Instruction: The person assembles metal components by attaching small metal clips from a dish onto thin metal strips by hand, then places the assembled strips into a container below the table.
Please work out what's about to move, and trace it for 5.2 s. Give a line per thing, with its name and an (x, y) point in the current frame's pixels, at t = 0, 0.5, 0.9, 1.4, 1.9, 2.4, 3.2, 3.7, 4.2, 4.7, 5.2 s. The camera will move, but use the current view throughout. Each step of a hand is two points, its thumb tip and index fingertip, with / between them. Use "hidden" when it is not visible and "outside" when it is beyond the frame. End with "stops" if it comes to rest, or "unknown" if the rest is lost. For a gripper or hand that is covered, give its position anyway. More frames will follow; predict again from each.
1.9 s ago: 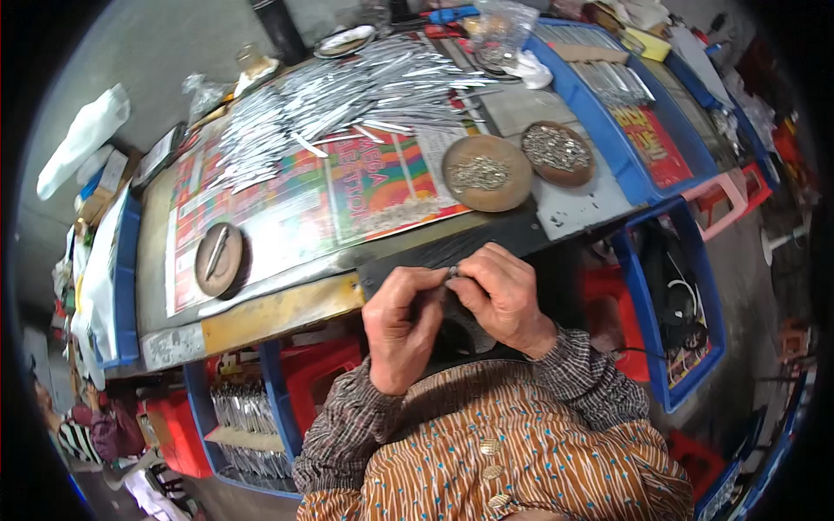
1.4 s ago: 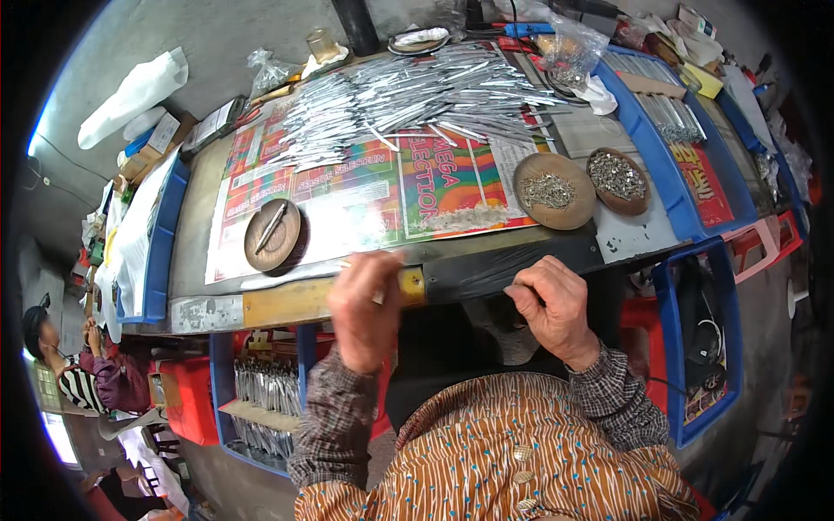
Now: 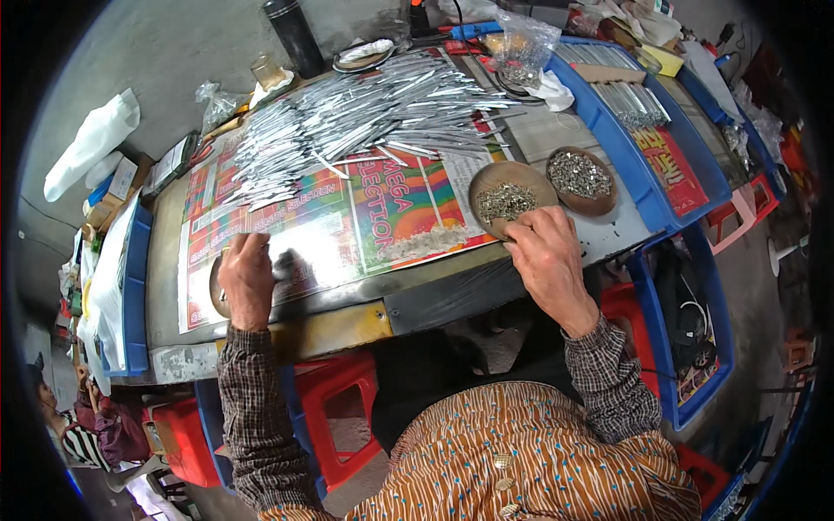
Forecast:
thin silver metal strip: hidden hidden hidden (353, 184) (436, 273) (467, 305) (468, 305) (472, 302) (478, 305) (491, 287) (475, 284)
small metal spring clip: hidden hidden hidden hidden (493, 291) (474, 303) (474, 301) (477, 298) hidden hidden hidden
left hand: (262, 246)/(263, 238) (321, 183)/(327, 176) (330, 179)/(333, 171) (350, 187)/(353, 179) (424, 285)/(429, 271) (455, 317)/(462, 301) (456, 321)/(462, 300) (462, 317)/(466, 297) (468, 319)/(472, 296) (470, 306)/(483, 285) (455, 298)/(469, 283)
right hand: (513, 247)/(507, 227) (516, 247)/(518, 236) (516, 249)/(521, 237) (522, 254)/(530, 245) (499, 291)/(502, 283) (484, 305)/(484, 295) (480, 305)/(485, 292) (480, 304)/(489, 286) (484, 299)/(483, 282) (517, 278)/(519, 266) (577, 220)/(594, 195)

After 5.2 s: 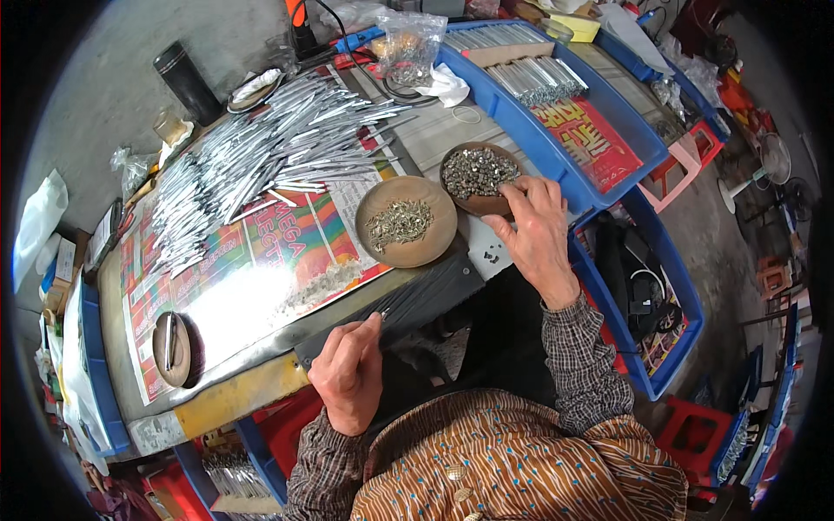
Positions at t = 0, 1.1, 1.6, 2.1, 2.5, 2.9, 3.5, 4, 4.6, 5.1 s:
thin silver metal strip: (383, 315) (386, 337) (387, 347) (389, 345) (396, 348) (389, 342) (385, 340) (388, 347) (379, 347) (379, 336)
left hand: (367, 333)/(375, 317) (379, 348)/(382, 332) (385, 357)/(385, 340) unknown
right hand: (490, 219)/(505, 188) (409, 330)/(408, 320) (398, 349)/(398, 337) (396, 346)/(399, 331) (405, 341)/(413, 317) (401, 340)/(408, 322) (393, 343)/(399, 329) (383, 354)/(383, 307) (386, 343)/(398, 313) (382, 334)/(398, 327)

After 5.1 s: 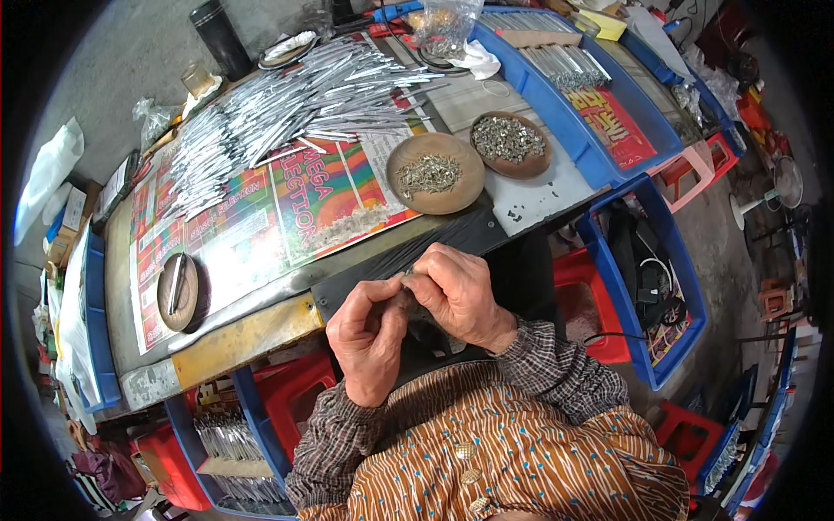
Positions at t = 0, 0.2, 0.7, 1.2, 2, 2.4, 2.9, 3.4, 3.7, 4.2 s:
thin silver metal strip: (403, 277) (387, 283) (396, 260) (415, 261) (394, 280) (202, 265) (194, 269) (187, 272) stops
left hand: (397, 297)/(399, 286) (371, 300)/(376, 289) (381, 290)/(394, 262) (397, 279)/(402, 263) (383, 293)/(384, 283) (204, 275)/(208, 265) (183, 262)/(182, 261) (185, 260)/(183, 254) (213, 255)/(213, 246) (260, 231)/(260, 223)
right hand: (403, 279)/(420, 273) (428, 255)/(446, 252) (433, 249)/(449, 248) (429, 265)/(441, 253) (402, 281)/(418, 281) (413, 273)/(431, 267) (446, 227)/(457, 218) (439, 219)/(442, 191) (440, 224)/(439, 190) (440, 224)/(441, 200)

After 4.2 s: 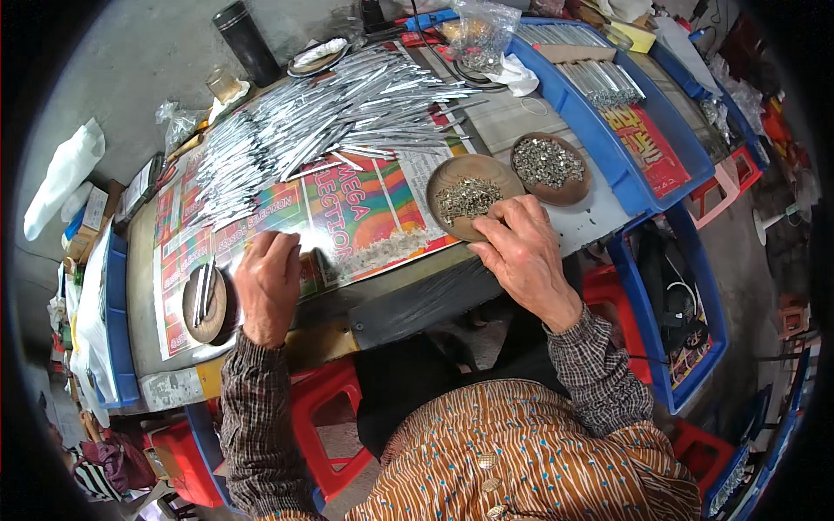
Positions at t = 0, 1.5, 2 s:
thin silver metal strip: hidden (312, 196) (412, 262)
left hand: (291, 248)/(291, 240) (369, 208)/(375, 192) (398, 272)/(403, 261)
right hand: (477, 249)/(479, 224) (490, 253)/(494, 244) (479, 285)/(484, 277)

